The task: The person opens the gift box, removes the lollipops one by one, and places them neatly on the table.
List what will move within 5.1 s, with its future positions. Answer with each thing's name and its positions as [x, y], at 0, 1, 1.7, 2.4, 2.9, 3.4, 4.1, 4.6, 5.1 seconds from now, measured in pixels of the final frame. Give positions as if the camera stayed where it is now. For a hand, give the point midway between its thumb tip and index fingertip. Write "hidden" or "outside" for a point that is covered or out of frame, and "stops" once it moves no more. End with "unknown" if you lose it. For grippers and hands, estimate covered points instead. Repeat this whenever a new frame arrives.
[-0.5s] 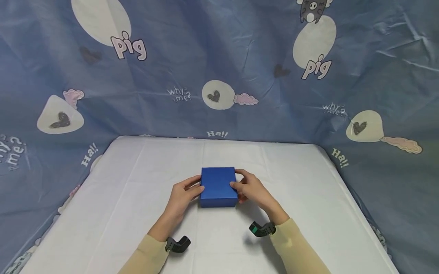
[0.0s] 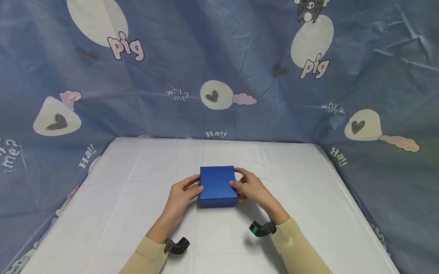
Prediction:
blue gift box lid: [218, 183] [215, 180] [200, 176] [187, 170] [180, 167] [175, 168] [165, 179] [162, 182] [163, 188]
left hand: [197, 182] [191, 177] [177, 170] [163, 169] [158, 165] [151, 167] [141, 177] [140, 185] [139, 190]
right hand: [227, 176] [226, 172] [214, 164] [201, 163] [196, 162] [191, 164] [180, 173] [177, 181] [176, 189]

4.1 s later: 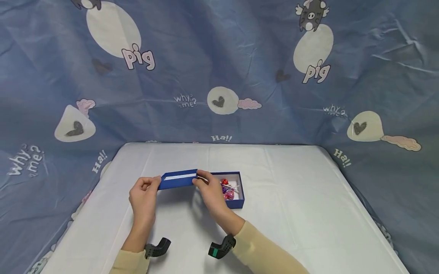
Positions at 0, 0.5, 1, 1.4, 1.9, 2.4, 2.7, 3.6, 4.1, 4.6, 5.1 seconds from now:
blue gift box lid: [178, 180] [175, 183] [175, 189] stops
left hand: [154, 179] [152, 187] [151, 192] [150, 193] [151, 193] [150, 193] [150, 192] [152, 177] [174, 169] [199, 176] [205, 184]
right hand: [190, 175] [187, 183] [186, 190] [186, 193] [185, 197] [183, 196] [184, 195] [179, 190] [194, 180] [211, 175] [221, 179]

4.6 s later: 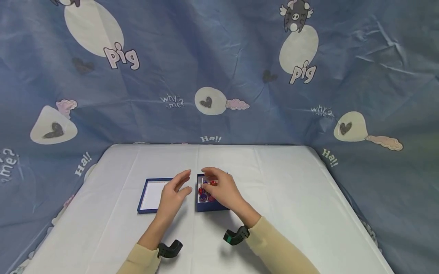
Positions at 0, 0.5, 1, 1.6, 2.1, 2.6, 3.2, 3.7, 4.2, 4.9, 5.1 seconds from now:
purple lollipop: [211, 191] [211, 191] [211, 191] [211, 191] [211, 193] [211, 189] [212, 186] [213, 184] [217, 176] [227, 170] [232, 169]
left hand: [186, 178] [192, 186] [193, 191] stops
right hand: [198, 177] [208, 180] [210, 185] [213, 187] [213, 186] [214, 186] [212, 182] [213, 179] [219, 173] [229, 168] [233, 167]

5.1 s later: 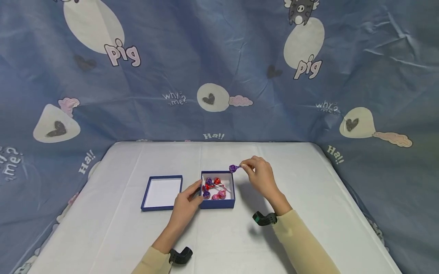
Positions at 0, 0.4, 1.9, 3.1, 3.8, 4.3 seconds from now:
purple lollipop: [235, 167] [240, 167] [239, 179] stops
right hand: [236, 165] [242, 165] [239, 176] stops

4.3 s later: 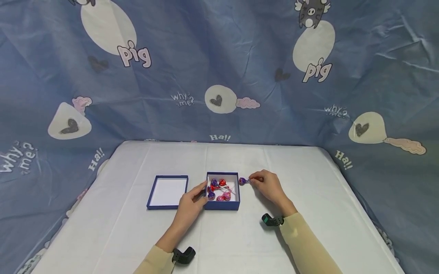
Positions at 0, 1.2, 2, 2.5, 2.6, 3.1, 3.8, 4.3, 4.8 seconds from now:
right hand: [246, 179] [236, 166] [218, 171] [211, 177] [210, 178] [205, 181] [204, 181] [204, 183] [208, 186]

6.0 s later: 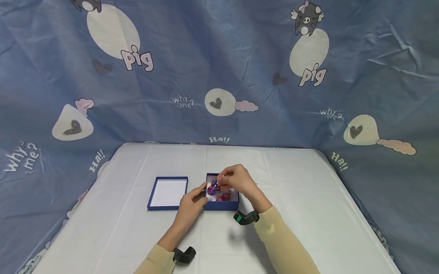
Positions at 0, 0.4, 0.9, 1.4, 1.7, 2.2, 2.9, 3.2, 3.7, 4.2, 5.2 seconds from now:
purple lollipop: [213, 190] [215, 186] [217, 182] [219, 181] [221, 180] [227, 179] [238, 176] [244, 178] [246, 184] [245, 189] [244, 189]
right hand: [214, 179] [217, 176] [221, 173] [224, 175] [226, 176] [231, 174] [243, 173] [249, 175] [250, 181] [248, 185] [247, 190]

